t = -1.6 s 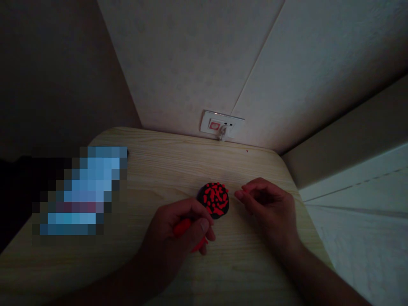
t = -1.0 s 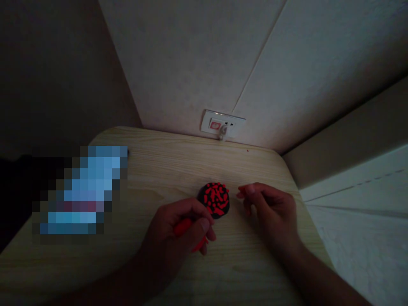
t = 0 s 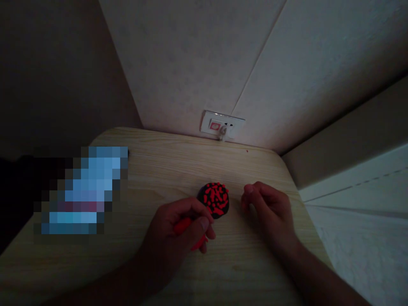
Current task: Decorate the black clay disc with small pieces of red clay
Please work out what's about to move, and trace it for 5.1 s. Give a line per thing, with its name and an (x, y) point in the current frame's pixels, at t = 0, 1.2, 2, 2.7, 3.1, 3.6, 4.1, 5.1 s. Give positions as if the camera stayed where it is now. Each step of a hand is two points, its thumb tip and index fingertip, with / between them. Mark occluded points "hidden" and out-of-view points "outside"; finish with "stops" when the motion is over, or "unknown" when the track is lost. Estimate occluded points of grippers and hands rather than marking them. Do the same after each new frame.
small red clay piece: (244, 197) (242, 195) (241, 197) (236, 198) (234, 200) (232, 198) stops
right hand: (244, 185)/(244, 206) (245, 185)/(238, 190) (240, 189)/(240, 195) (235, 193)/(238, 193) (234, 192)/(235, 207) (227, 198)/(229, 198) (229, 199)/(228, 200) (229, 199)/(231, 202)

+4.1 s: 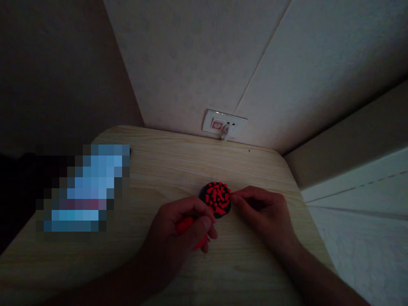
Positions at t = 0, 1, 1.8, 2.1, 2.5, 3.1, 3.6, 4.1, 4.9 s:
large red clay lump: (191, 231) (191, 232) (191, 232) (191, 232) (191, 232) (191, 232) (191, 232) (191, 232) (203, 261)
left hand: (213, 219)/(213, 227) (212, 221)/(213, 227) (213, 219)/(214, 226) (213, 219)/(213, 225) (212, 220)/(213, 227) (213, 219)/(213, 226) (213, 219)/(213, 227) (212, 219)/(212, 227) (221, 263)/(226, 235)
right hand: (231, 198)/(230, 200) (231, 199)/(232, 201) (232, 198)/(233, 201) (232, 198)/(233, 200) (231, 199)/(231, 200) (230, 198)/(231, 200) (230, 198)/(231, 201) (234, 195)/(233, 199) (214, 283)/(212, 247)

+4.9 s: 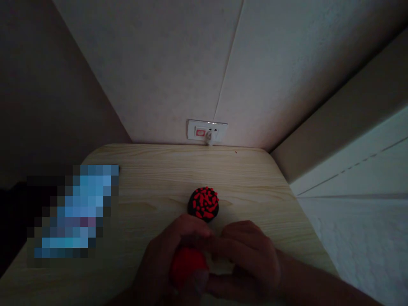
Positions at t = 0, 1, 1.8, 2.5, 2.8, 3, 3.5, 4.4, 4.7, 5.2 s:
large red clay lump: (189, 266) (199, 246) (201, 238) (200, 245) (197, 243) (198, 246) (198, 252) (193, 255) stops
small red clay piece: hidden hidden hidden hidden hidden hidden hidden (219, 222) (218, 232) (220, 233)
left hand: (207, 265)/(210, 238) (208, 257)/(207, 232) (212, 247)/(213, 225) (212, 248)/(220, 241) (208, 247)/(216, 240) (208, 252)/(215, 242) (207, 258)/(214, 244) (204, 254)/(211, 258) stops
right hand: (201, 286)/(197, 251) (217, 252)/(213, 237) (217, 245)/(216, 240) (219, 242)/(213, 242) (215, 247)/(212, 241) (215, 247)/(211, 247) (215, 249)/(209, 252) (226, 233)/(220, 237) (222, 236)/(216, 230) (220, 237)/(219, 232)

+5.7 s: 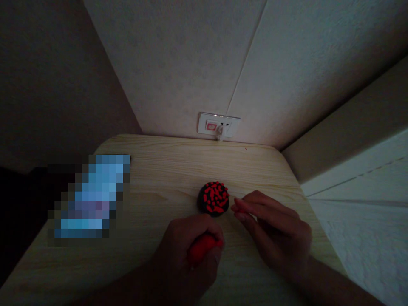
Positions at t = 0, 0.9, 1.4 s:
small red clay piece: (235, 207) (237, 222) (234, 213)
right hand: (240, 217)/(233, 204) (233, 220)/(246, 219) (237, 215)/(233, 215)

